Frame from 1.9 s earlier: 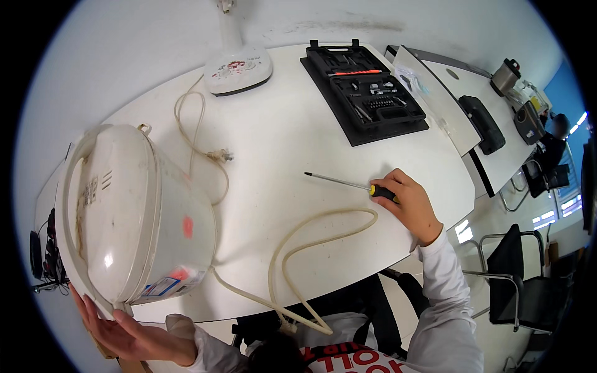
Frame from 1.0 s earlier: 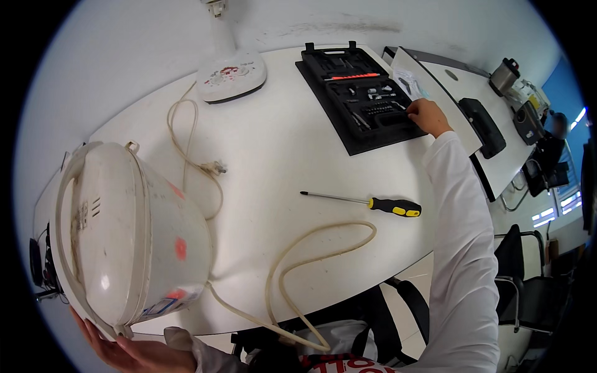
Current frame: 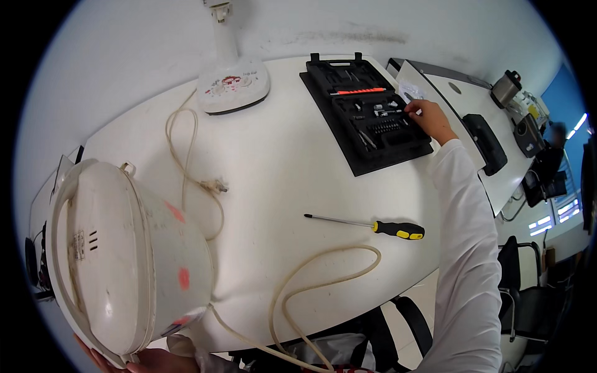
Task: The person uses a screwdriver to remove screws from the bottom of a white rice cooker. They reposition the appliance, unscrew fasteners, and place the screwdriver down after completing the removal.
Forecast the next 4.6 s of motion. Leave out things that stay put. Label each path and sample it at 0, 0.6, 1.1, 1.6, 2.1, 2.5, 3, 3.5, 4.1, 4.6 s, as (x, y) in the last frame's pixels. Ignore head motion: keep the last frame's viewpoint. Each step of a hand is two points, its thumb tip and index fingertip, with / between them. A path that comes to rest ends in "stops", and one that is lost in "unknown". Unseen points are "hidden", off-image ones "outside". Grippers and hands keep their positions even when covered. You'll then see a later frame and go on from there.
small black drill bit: hidden hidden hidden hidden hidden (172, 365) (148, 357) stops
left hand: (118, 362)/(84, 343) (119, 357)/(82, 339) (122, 362)/(84, 344) (136, 365)/(88, 338) (140, 356)/(93, 337) (139, 359)/(91, 337) (132, 358)/(88, 341) (133, 359)/(90, 343) (133, 359)/(87, 342) (135, 366)/(89, 339)
right hand: (411, 116)/(408, 112) (398, 114)/(395, 110) (404, 117)/(404, 113) (448, 212)/(430, 193) outside (175, 364)/(157, 357) (166, 354)/(148, 357) (166, 352)/(148, 357) (160, 355)/(152, 359) (164, 357)/(151, 358)

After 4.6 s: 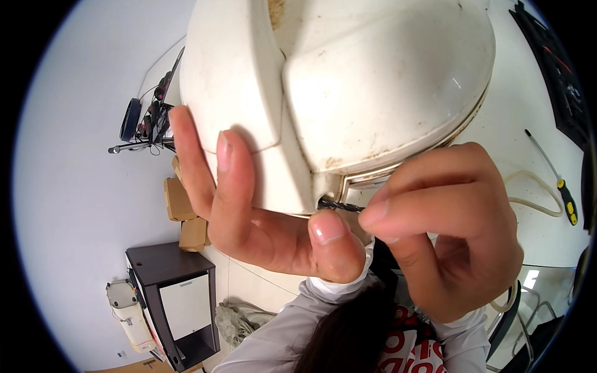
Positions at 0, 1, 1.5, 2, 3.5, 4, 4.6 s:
small black drill bit: (352, 208) (360, 208) (355, 210) (356, 212) (348, 209) (335, 203) hidden
left hand: (322, 219)/(208, 137) (335, 215)/(221, 127) (308, 195)/(195, 142) (322, 205)/(184, 141) (304, 200)/(198, 137) (298, 201)/(187, 142) (304, 181)/(206, 142)
right hand: (379, 213)/(378, 205) (383, 216)/(380, 188) (380, 213)/(389, 199) (364, 211)/(388, 200) (341, 222)/(375, 204) (328, 209)/(349, 197) unknown

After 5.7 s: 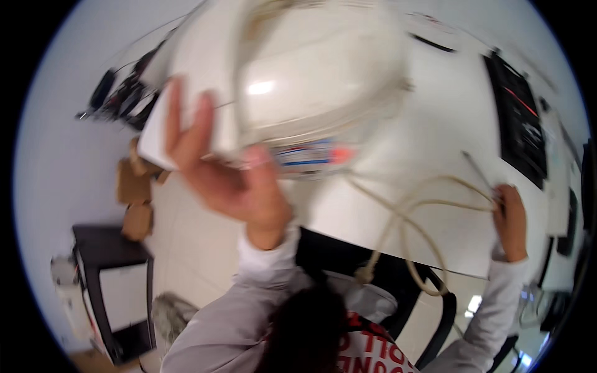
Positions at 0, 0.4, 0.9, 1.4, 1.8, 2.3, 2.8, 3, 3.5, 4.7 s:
screwdriver with black and yellow handle: (491, 189) (512, 219) (371, 193) (377, 195) (382, 192) (378, 188) (374, 178) (370, 173) (366, 169) (367, 164)
left hand: (253, 141)/(197, 94) (259, 152)/(195, 99) (255, 149)/(189, 92) (251, 156)/(189, 91) (250, 160)/(190, 94) (248, 158)/(190, 93) (252, 159)/(189, 94) (251, 161)/(186, 96) (250, 158)/(178, 97) (251, 154)/(179, 98)
right hand: (498, 203)/(500, 191) (510, 226)/(506, 199) (424, 218)/(394, 181) (428, 222)/(411, 180) (440, 217)/(425, 176) (427, 213)/(409, 175) (415, 193)/(397, 164) (412, 193)/(391, 163) (408, 183)/(373, 151) (410, 174)/(388, 145)

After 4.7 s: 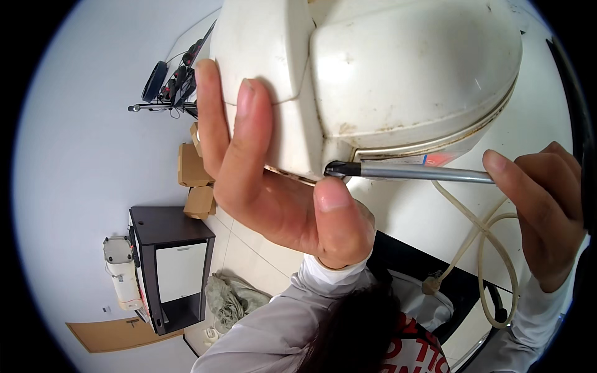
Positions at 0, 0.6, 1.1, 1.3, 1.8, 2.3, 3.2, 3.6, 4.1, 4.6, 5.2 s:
screwdriver with black and yellow handle: (464, 175) (466, 212) (466, 187) (465, 185) (464, 179) (463, 174) (482, 216) (496, 205) (492, 218) (491, 224) (484, 223)
left hand: (326, 172)/(209, 92) (323, 173)/(214, 91) (326, 173)/(215, 91) (322, 175)/(216, 93) (323, 176)/(215, 93) (321, 177)/(212, 94) (337, 175)/(239, 84) (306, 196)/(200, 137) (477, 294)/(499, 201) (512, 255)/(532, 238) (508, 263)/(529, 249)
right hand: (507, 192)/(493, 156) (512, 239)/(510, 202) (508, 204)/(498, 169) (507, 200)/(496, 167) (508, 192)/(495, 157) (504, 181)/(487, 147) (531, 253)/(519, 221) (537, 243)/(518, 222) (545, 243)/(543, 259) unknown

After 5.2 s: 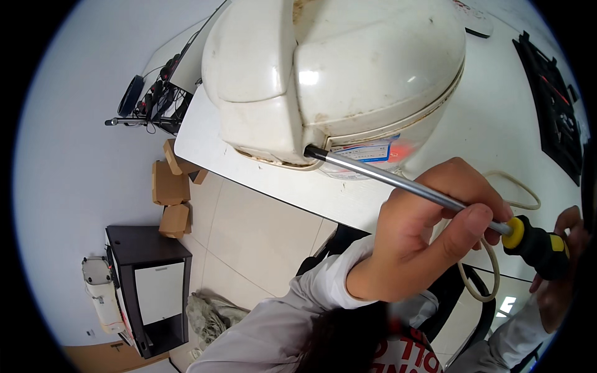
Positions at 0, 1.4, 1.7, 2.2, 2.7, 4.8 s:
screwdriver with black and yellow handle: (452, 204) (447, 202) (445, 188) (441, 201) (444, 202) (435, 211)
left hand: (476, 220)/(494, 207) (305, 200)/(366, 120) (318, 186)/(360, 129) (300, 190)/(345, 125) (325, 189)/(360, 103) (331, 182)/(371, 100)
right hand: (558, 250)/(559, 225) (543, 288)/(551, 262) (545, 256)/(575, 195) (547, 273)/(548, 224) (530, 289)/(551, 248) unknown

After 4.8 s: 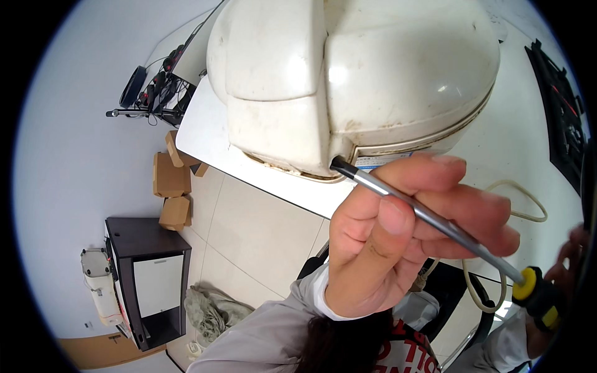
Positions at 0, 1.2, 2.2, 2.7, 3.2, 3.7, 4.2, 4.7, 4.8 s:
screwdriver with black and yellow handle: (457, 235) (451, 223) (442, 258) (440, 200) (446, 228) (448, 232) (441, 228) (441, 235) (444, 234)
left hand: (355, 202)/(408, 112) (375, 224)/(438, 179) (386, 260)/(452, 221) (331, 165)/(417, 117) (339, 200)/(423, 162) (340, 222)/(417, 174) (350, 218)/(427, 176) (325, 207)/(411, 169) (335, 211)/(414, 190)

